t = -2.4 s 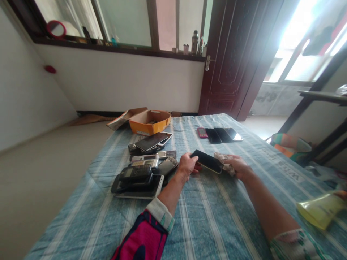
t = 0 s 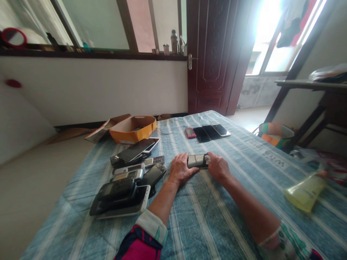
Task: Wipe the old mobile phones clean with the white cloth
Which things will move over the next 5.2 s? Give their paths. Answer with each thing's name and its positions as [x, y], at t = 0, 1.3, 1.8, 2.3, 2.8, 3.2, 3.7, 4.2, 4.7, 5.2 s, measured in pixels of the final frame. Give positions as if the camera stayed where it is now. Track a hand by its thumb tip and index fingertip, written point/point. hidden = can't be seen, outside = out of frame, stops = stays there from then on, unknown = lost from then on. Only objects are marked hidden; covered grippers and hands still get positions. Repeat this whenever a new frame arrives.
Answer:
small white cloth: [208, 159] [206, 160] [196, 164] [197, 164] [201, 159] [186, 164] [189, 164] [199, 158] [185, 164] [202, 160]
left hand: [197, 169]/[190, 156] [198, 169]/[190, 158] [196, 167]/[189, 159] [191, 173]/[188, 157] [188, 174]/[186, 155] stops
right hand: [212, 162]/[207, 158] [210, 162]/[206, 161] [201, 169]/[195, 169] [201, 170]/[195, 169] [205, 163]/[200, 164] [189, 170]/[184, 173] [194, 166]/[188, 168] [203, 161]/[197, 160] [190, 173]/[183, 175] [207, 168]/[201, 165]

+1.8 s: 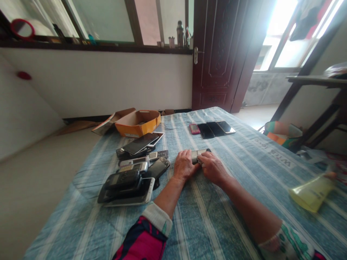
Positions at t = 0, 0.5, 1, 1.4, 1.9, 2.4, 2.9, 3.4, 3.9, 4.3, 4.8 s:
small white cloth: [199, 160] [200, 159] [204, 154] [189, 159] [192, 159] [202, 153] [189, 158] [205, 155] [203, 159] [193, 162] [199, 159]
left hand: [199, 162]/[192, 154] [194, 167]/[192, 152] [191, 169]/[190, 150] stops
right hand: [204, 164]/[198, 164] [204, 165]/[198, 164] [208, 159]/[203, 159] [192, 165]/[187, 167] [197, 161]/[191, 163] [206, 156]/[200, 155] [193, 168]/[186, 169] [210, 164]/[204, 160] [212, 164]/[201, 161] [198, 167]/[191, 167] [204, 164]/[198, 164]

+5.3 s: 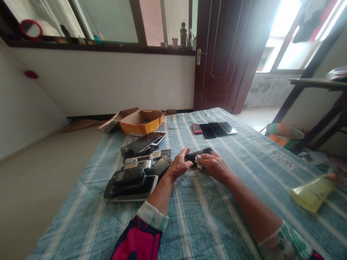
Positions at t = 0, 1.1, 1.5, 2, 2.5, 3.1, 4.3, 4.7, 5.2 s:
small white cloth: [198, 160] [210, 155] [209, 156] [204, 157] [210, 150] [211, 150] [212, 150] [209, 148] [190, 153]
left hand: [191, 164]/[191, 149] [199, 162]/[191, 150] [198, 169]/[191, 150] [197, 167]/[192, 150] [197, 169]/[192, 150] [198, 169]/[193, 151] [199, 169]/[189, 157] [198, 168]/[190, 155] [200, 166]/[191, 156]
right hand: [205, 164]/[197, 164] [215, 158]/[208, 156] [213, 159]/[208, 159] [209, 160]/[202, 159] [212, 153]/[207, 150] [214, 153]/[211, 152] [213, 150]/[210, 148] [210, 148]/[207, 145] [192, 155]/[189, 154]

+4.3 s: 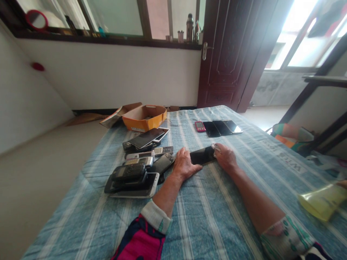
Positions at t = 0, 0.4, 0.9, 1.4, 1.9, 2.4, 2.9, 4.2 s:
small white cloth: [215, 149] [213, 146] [192, 150] [202, 151] [201, 150] [194, 153] [200, 154] [207, 152]
right hand: [216, 149]/[214, 147] [214, 147]/[210, 143] [194, 153]/[191, 152] [204, 150]/[201, 149] [205, 151]/[200, 149] [200, 157]/[193, 150] [208, 160]/[200, 153] [212, 156]/[205, 153]

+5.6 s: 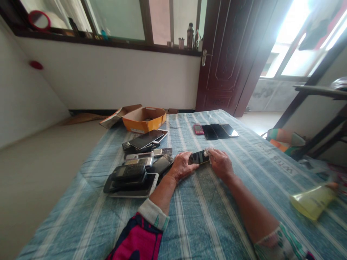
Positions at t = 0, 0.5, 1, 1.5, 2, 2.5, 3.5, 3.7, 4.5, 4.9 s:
smartphone with yellow back: [201, 157] [203, 153] [204, 157] [202, 156] [206, 152] [200, 157] [201, 156] [201, 156] [200, 156] [203, 153]
small white cloth: [207, 154] [198, 151] [198, 151] [203, 146] [192, 149] [208, 143] [212, 146] [212, 146] [209, 146] [198, 150]
left hand: [198, 166]/[195, 157] [197, 156]/[196, 161] [196, 155]/[196, 164] [194, 155]/[196, 152] [196, 156]/[196, 154] [195, 159]/[195, 158] stops
right hand: [211, 155]/[206, 151] [203, 156]/[197, 153] [202, 156]/[198, 153] [207, 151]/[203, 148] [195, 157]/[190, 152] [211, 151]/[206, 145] [214, 151]/[210, 144] [213, 151]/[210, 146] [211, 151]/[207, 146] [200, 158]/[196, 151]

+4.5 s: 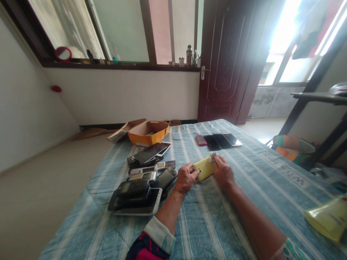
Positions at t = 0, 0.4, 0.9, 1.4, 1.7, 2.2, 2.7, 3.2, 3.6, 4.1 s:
smartphone with yellow back: [205, 168] [208, 164] [205, 168] [204, 168] [205, 169] [207, 171] [203, 174] [201, 173] [201, 173] [198, 170]
small white cloth: [214, 157] [202, 161] [212, 158] [212, 156] [216, 159] [217, 158] [209, 156] [211, 159] [207, 157] [206, 159]
left hand: [199, 173]/[199, 171] [200, 172]/[199, 171] [199, 172]/[199, 170] [200, 173]/[199, 169] [201, 175]/[198, 171] [203, 175]/[199, 177] [206, 170]/[203, 174] [203, 167]/[202, 170] [204, 168]/[202, 171] [200, 165]/[198, 169]
right hand: [215, 162]/[212, 157] [204, 170]/[200, 163] [214, 164]/[209, 158] [214, 162]/[209, 154] [216, 160]/[215, 154] [216, 156]/[215, 153] [209, 157]/[206, 153] [211, 159]/[209, 159] [209, 159]/[205, 155] [208, 163]/[203, 156]

